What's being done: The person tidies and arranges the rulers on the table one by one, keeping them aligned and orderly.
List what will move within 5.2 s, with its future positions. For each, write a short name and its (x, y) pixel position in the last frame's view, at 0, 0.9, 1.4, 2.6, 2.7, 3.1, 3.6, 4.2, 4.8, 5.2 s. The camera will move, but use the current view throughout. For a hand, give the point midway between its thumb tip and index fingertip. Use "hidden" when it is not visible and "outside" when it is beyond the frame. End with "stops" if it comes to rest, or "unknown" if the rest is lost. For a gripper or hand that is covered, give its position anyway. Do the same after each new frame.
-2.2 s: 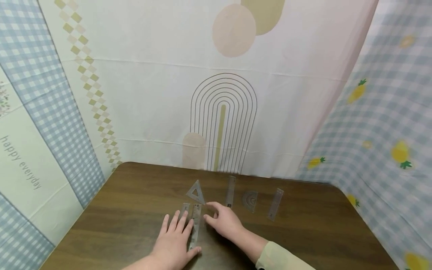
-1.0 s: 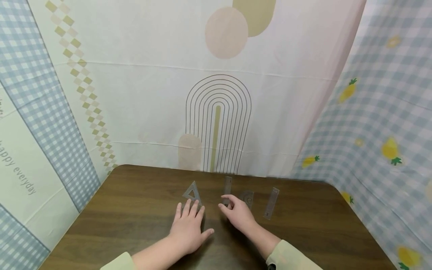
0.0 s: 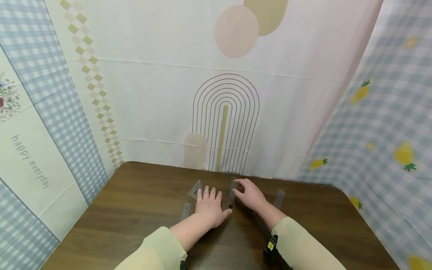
right hand: (235, 185) (238, 180) (237, 180) (236, 180) (236, 180) (236, 179) (239, 178) (240, 176) stops

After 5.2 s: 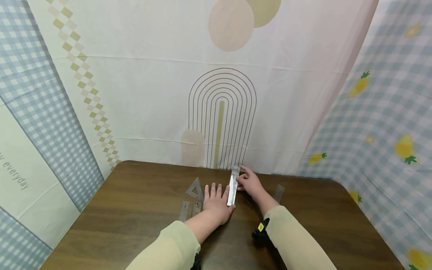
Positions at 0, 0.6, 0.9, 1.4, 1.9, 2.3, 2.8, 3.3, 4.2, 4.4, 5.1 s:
clear ruler with dark square mark: (233, 186) (233, 186) (233, 185) (232, 187) (229, 192) (226, 198) (221, 208) (214, 217) (211, 225) stops
right hand: (239, 171) (239, 170) (240, 169) (239, 171) (236, 175) (233, 182) (227, 190) (221, 197) (216, 206) (216, 207) (214, 210)

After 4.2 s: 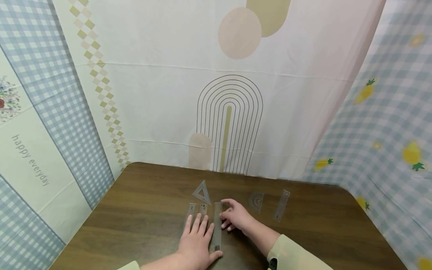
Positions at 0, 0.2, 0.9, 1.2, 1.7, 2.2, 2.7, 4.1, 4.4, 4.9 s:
right hand: (222, 208) (222, 209) (220, 212) (220, 211) (220, 211) (220, 211) (221, 209) (252, 198) (260, 197) (271, 196)

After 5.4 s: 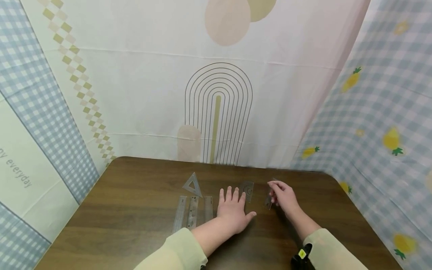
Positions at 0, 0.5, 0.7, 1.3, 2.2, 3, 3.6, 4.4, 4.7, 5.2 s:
clear grayish straight ruler: (270, 198) (270, 198) (270, 198) (270, 198) (274, 193) (276, 193) (275, 193) (277, 191) stops
right hand: (270, 182) (276, 182) (277, 182) (280, 182) (277, 182) (277, 183) (277, 183) (279, 179) stops

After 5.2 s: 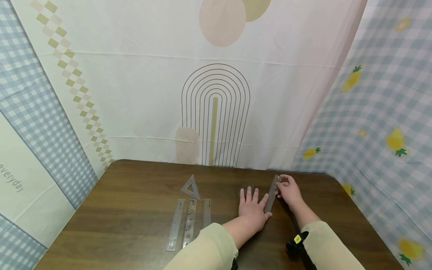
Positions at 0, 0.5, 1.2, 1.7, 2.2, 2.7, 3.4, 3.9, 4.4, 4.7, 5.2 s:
clear grayish straight ruler: (272, 194) (272, 194) (271, 193) (269, 194) (262, 195) (253, 198) (236, 208) (229, 216) (225, 220) (223, 221) (222, 222)
right hand: (280, 178) (280, 178) (279, 177) (275, 176) (269, 177) (259, 179) (240, 187) (232, 194) (228, 198) (226, 199) (225, 200)

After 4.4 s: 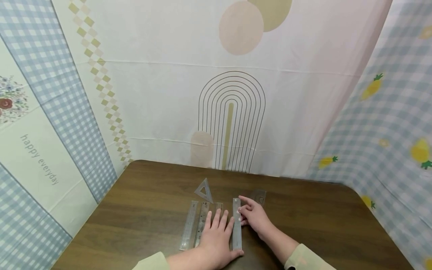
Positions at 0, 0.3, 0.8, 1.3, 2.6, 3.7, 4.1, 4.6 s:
right hand: (240, 202) (238, 203) (237, 204) (234, 207) (235, 209) (236, 207) (236, 202) (229, 198)

